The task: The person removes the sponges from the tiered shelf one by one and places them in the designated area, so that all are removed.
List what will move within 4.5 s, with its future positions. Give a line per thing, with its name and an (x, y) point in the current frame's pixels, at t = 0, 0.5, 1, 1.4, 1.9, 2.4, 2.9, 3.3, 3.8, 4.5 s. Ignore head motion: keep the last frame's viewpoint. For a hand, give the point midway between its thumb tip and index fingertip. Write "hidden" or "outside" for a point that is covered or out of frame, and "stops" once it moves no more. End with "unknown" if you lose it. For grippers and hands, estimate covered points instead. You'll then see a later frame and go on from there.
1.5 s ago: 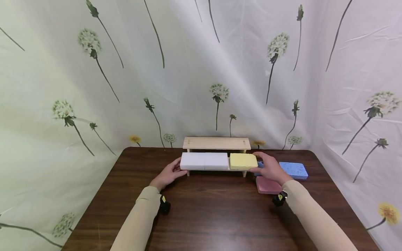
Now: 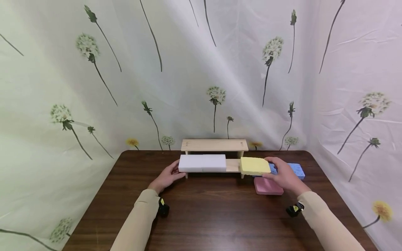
yellow sponge: (256, 166) (265, 169) (275, 173) (281, 174) (290, 176) (296, 180) (299, 184) stops
right hand: (255, 166) (265, 170) (275, 173) (281, 174) (290, 177) (296, 182) (299, 185) stops

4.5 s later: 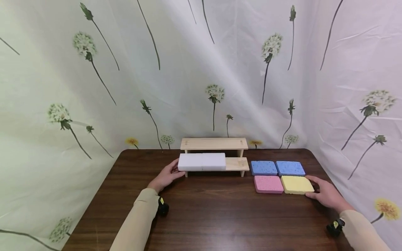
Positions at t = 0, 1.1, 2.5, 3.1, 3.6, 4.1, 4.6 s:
right hand: (297, 185) (277, 167) (232, 161) (222, 162) (220, 162) (216, 163) (215, 161)

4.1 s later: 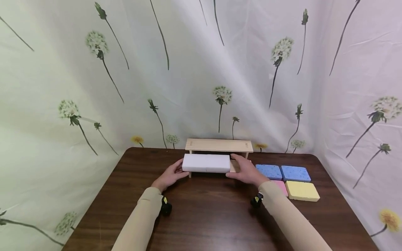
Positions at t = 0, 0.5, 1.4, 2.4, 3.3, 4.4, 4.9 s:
white sponge: (219, 163) (218, 163) (218, 163) (224, 163) (239, 171) (253, 181) (259, 187)
right hand: (221, 164) (219, 162) (218, 162) (223, 162) (238, 170) (252, 180) (257, 185)

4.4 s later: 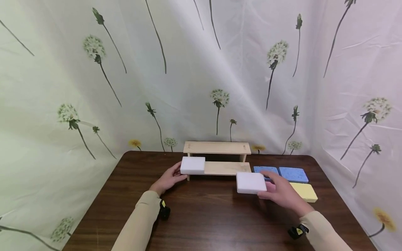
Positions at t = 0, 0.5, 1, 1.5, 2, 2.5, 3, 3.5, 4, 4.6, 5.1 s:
white sponge: (251, 183) (257, 188) (264, 194) (269, 200) (272, 206) (275, 208) (277, 209) stops
right hand: (250, 182) (256, 187) (262, 194) (269, 201) (271, 206) (275, 209) (276, 209) (277, 209) (270, 196) (240, 174) (223, 169)

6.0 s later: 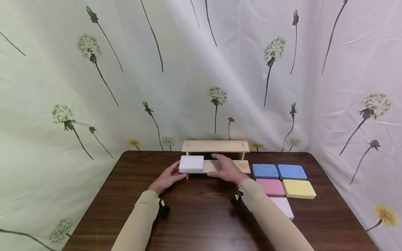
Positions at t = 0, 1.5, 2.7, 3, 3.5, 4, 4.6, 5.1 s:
white sponge: (192, 164) (192, 164) (200, 164) (204, 164) (212, 166) (216, 167) (225, 168) (231, 171)
right hand: (202, 164) (192, 162) (201, 163) (205, 163) (212, 165) (217, 165) (225, 168) (230, 170)

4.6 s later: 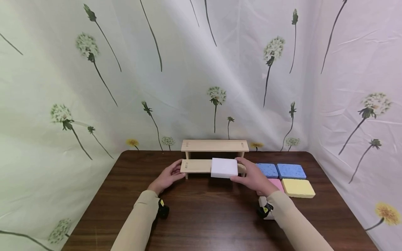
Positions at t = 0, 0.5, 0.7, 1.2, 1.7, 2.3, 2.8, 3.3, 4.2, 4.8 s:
white sponge: (224, 168) (230, 170) (232, 171) (240, 173) (248, 176) (258, 179) (268, 183) (280, 188) (296, 194) (308, 201)
right hand: (224, 167) (230, 170) (232, 170) (241, 173) (248, 176) (257, 179) (268, 182) (280, 188) (297, 195) (307, 202)

